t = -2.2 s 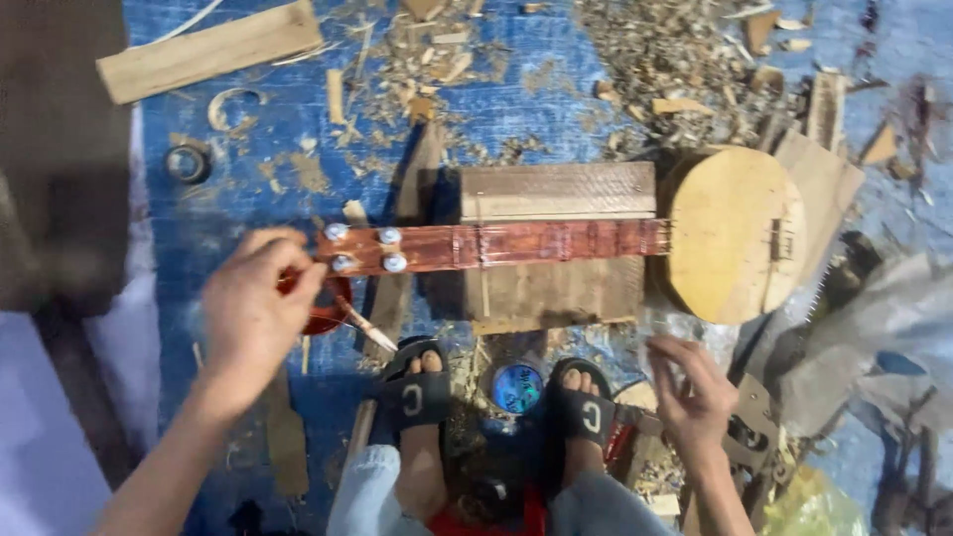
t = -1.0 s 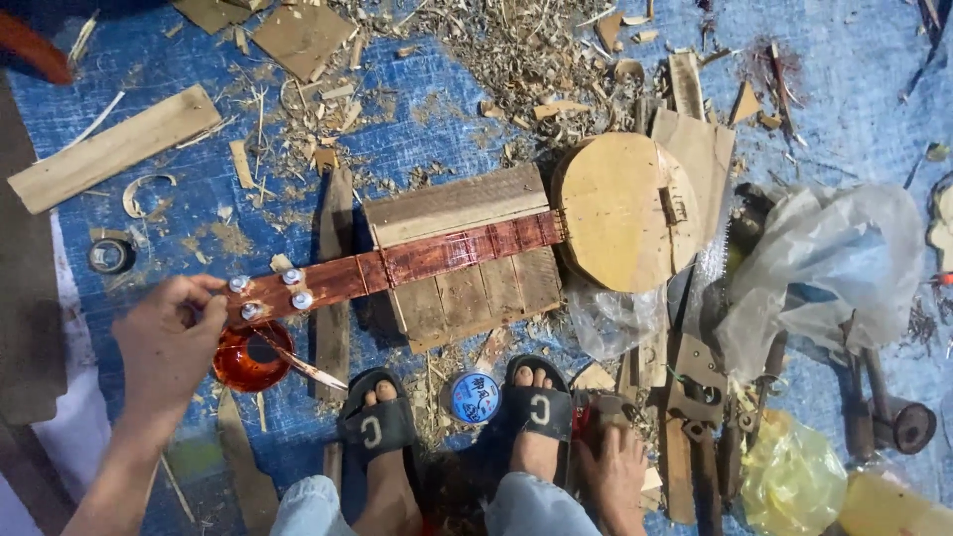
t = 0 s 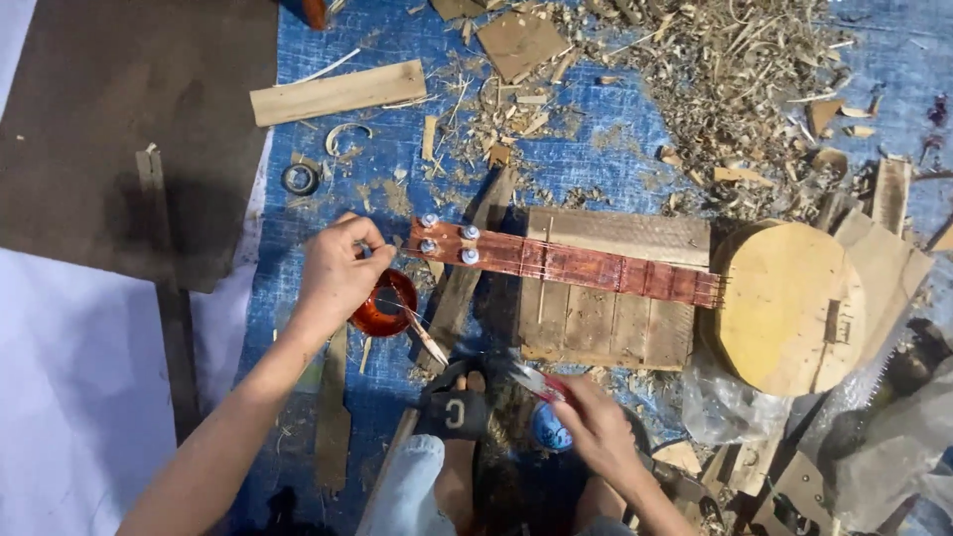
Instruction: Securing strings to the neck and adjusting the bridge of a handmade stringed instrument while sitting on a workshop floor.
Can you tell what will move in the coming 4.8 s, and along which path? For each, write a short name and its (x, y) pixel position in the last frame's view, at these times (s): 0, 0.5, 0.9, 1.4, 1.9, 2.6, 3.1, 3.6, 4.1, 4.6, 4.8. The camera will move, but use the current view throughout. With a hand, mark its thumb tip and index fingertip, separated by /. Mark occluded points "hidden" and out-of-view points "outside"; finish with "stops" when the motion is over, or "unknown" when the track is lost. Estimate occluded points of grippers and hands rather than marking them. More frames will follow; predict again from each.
handmade round-bodied lute with red neck: (655, 280) (655, 280) (655, 280) (655, 280) (655, 280) (655, 280) (657, 279) (668, 286) (686, 287) (686, 296) (686, 300)
red-handled pliers: (542, 386) (416, 318) (493, 356) (459, 342) (579, 399) (684, 516) (684, 516) (684, 516) hidden hidden hidden
left hand: (388, 252)/(378, 261) (388, 251)/(383, 256) (391, 251)/(387, 256) (394, 251)/(387, 257) (389, 251)/(386, 256) (381, 254)/(375, 264) (384, 255)/(378, 262) (403, 302)/(398, 309) (396, 308)/(395, 317) (394, 316)/(388, 332) (381, 324)/(376, 332)
right hand: (555, 405)/(551, 379) (436, 332)/(420, 337) (502, 373)/(495, 366) (466, 365)/(482, 351) (587, 418)/(592, 397) (704, 419)/(705, 403) (800, 374)/(775, 366) (834, 369)/(802, 359) (829, 406)/(800, 398) (846, 370)/(867, 349) (838, 338)/(861, 306)

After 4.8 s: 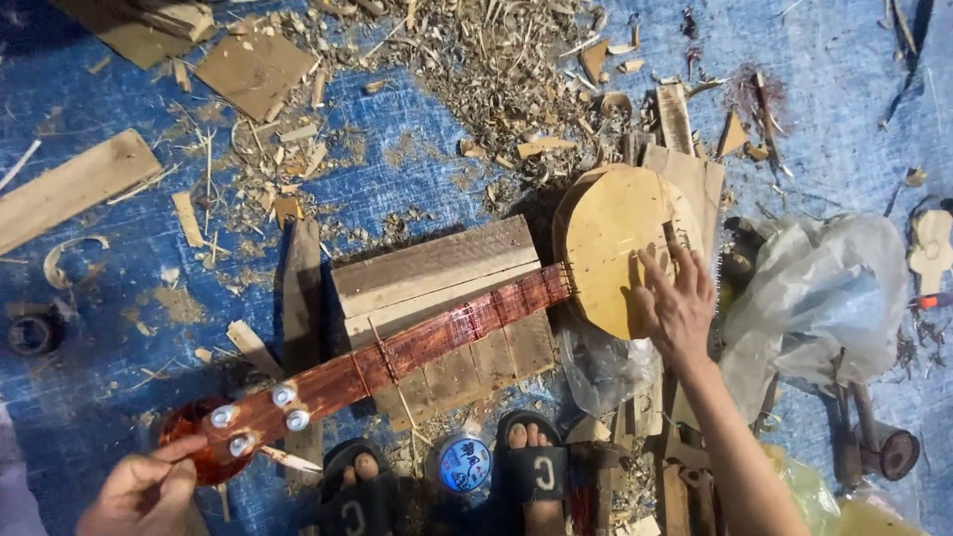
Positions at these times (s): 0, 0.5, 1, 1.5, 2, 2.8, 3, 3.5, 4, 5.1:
handmade round-bodied lute with red neck: (503, 304) (502, 312) (504, 314) (507, 309) (494, 304) (473, 320) (501, 304) stops
left hand: (185, 476)/(178, 494) (108, 460)/(149, 433) (71, 460)/(97, 441) (180, 482)/(167, 491) (204, 456)/(208, 445) (205, 436)/(183, 454) (203, 439)/(198, 436) (182, 464)/(173, 478) (175, 472)/(189, 442) (247, 422)/(220, 416)
right hand: (636, 286)/(643, 250) (666, 255)/(670, 231) (687, 262)/(691, 242) (675, 308)/(681, 279) (666, 290)/(673, 261) (382, 430)/(367, 428) (199, 498)/(199, 488) (193, 460)/(188, 444) (191, 456)/(184, 451) (165, 501)/(170, 482)

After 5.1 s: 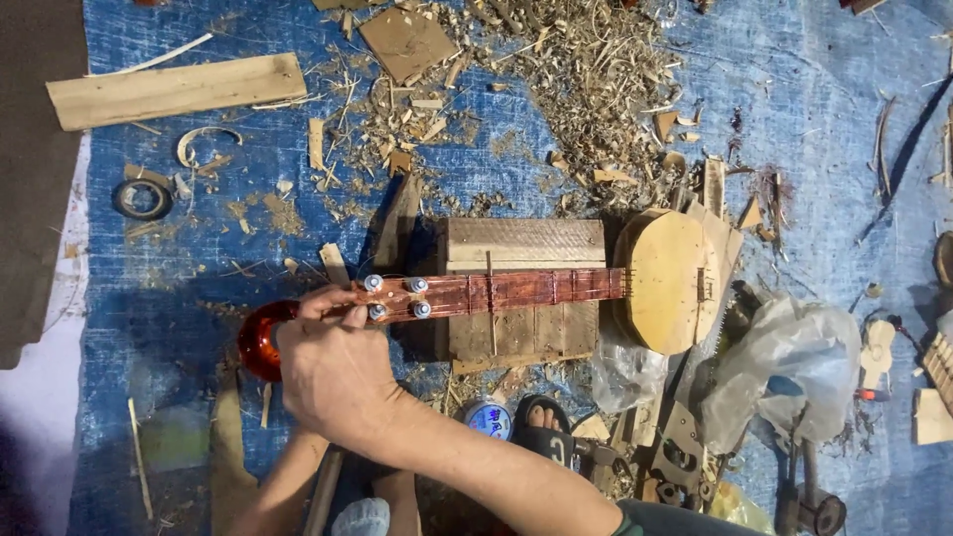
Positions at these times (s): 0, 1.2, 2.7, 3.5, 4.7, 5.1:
left hand: (366, 317)/(355, 303) (370, 300)/(369, 293) (379, 340)/(377, 282) (372, 305)/(370, 279) (360, 304)/(364, 281) (352, 307)/(362, 278)
right hand: (305, 357)/(305, 345) (456, 244)/(449, 251) (327, 406)/(327, 409) (429, 253)/(421, 258) (496, 274)/(495, 282) (494, 283)/(494, 293)

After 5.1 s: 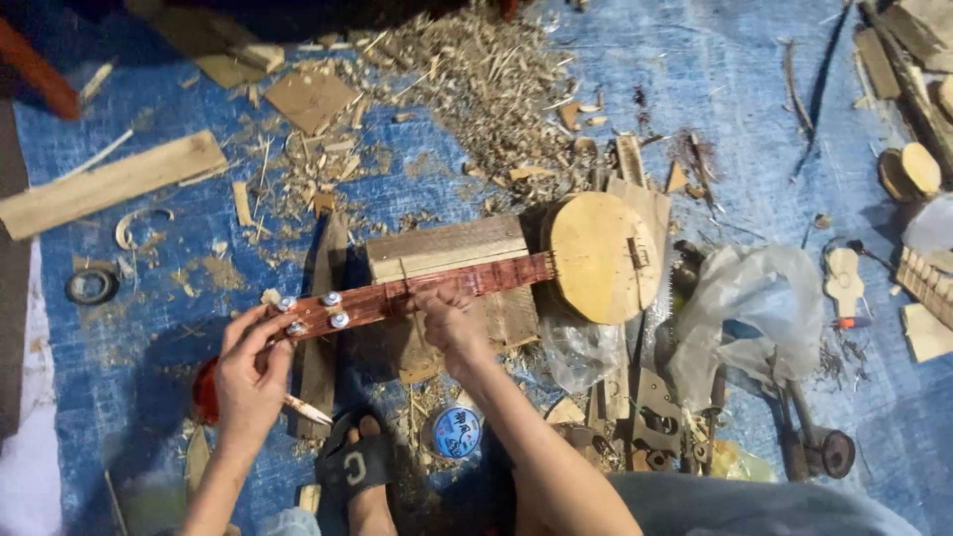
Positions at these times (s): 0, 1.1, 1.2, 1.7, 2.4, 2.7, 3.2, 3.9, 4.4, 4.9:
handmade round-bodied lute with red neck: (499, 275) (507, 262) (496, 268) (523, 277) (509, 274) (502, 273) (499, 274) stops
left hand: (285, 350)/(289, 320) (249, 252)/(264, 264) (237, 258)/(264, 274) (305, 283)/(302, 291) (340, 314)/(332, 319) (335, 312)/(333, 316) (331, 316)/(332, 316) (311, 321)/(320, 317) (324, 314)/(331, 310) (326, 311)/(328, 314)
right hand: (420, 297)/(418, 306) (425, 302)/(419, 307) (420, 310)/(415, 313) (436, 306)/(437, 312) (432, 318)/(425, 321) (426, 320)/(421, 322) (367, 353)/(368, 342) (435, 394)/(426, 373) (392, 315)/(377, 286) (358, 312)/(360, 312)

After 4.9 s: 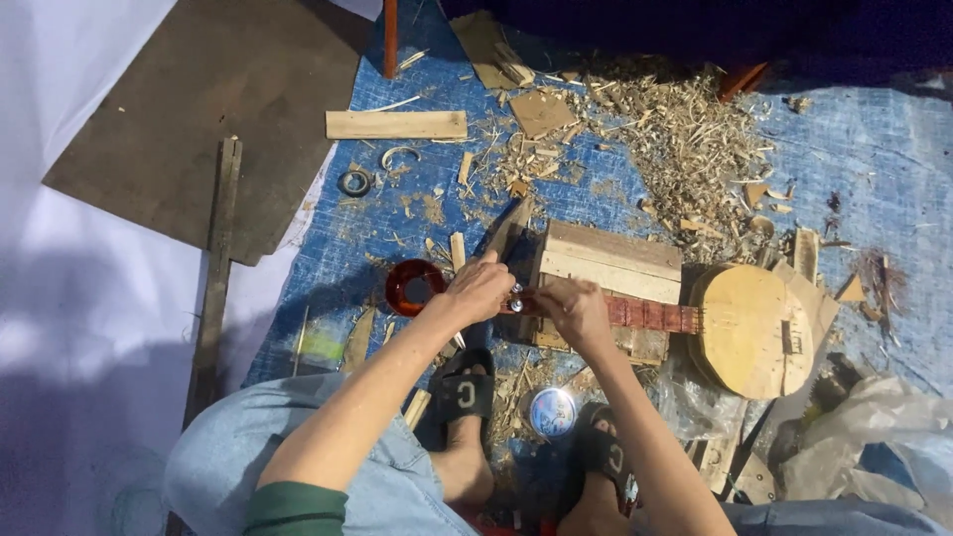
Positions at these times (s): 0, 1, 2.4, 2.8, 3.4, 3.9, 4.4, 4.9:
handmade round-bodied lute with red neck: (655, 316) (655, 316) (656, 320) (652, 321) (661, 318) (660, 316) (658, 321) (686, 341)
left hand: (498, 292)/(498, 296) (498, 292)/(495, 295) (499, 296)/(495, 301) (499, 296)/(496, 302) (503, 297)/(499, 304) (497, 294)/(498, 301) (505, 306)/(500, 310) (521, 369)/(534, 365)
right hand: (533, 298)/(534, 298) (570, 329)/(569, 331) (508, 339)/(507, 334) (502, 326)/(500, 314) (506, 308)/(510, 308) (509, 308)/(517, 310) (524, 353)/(533, 346) (579, 414)/(580, 411)

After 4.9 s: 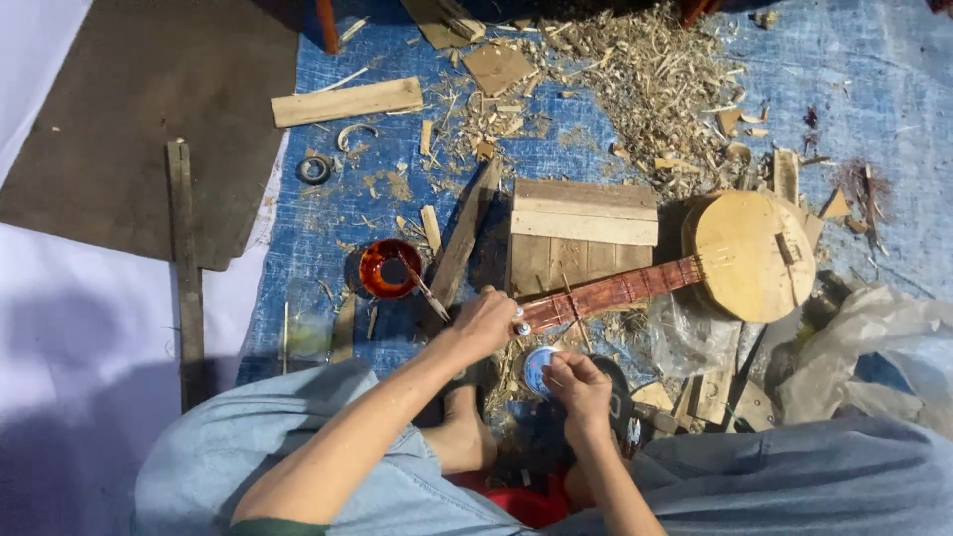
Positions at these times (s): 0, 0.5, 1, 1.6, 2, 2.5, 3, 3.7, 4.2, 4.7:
handmade round-bodied lute with red neck: (655, 278) (680, 282) (683, 275) stops
left hand: (496, 327)/(508, 322) (516, 321)/(521, 330) (529, 316)/(530, 315) (531, 316)/(532, 318) stops
right hand: (557, 363)/(557, 361) (601, 391)/(603, 387) (589, 369)/(593, 360) (563, 347)/(568, 346) (556, 344)/(561, 345) (550, 334)/(553, 336) (547, 336)/(549, 338) (548, 338)/(551, 339) (547, 334)/(549, 334) (542, 326)/(546, 327)

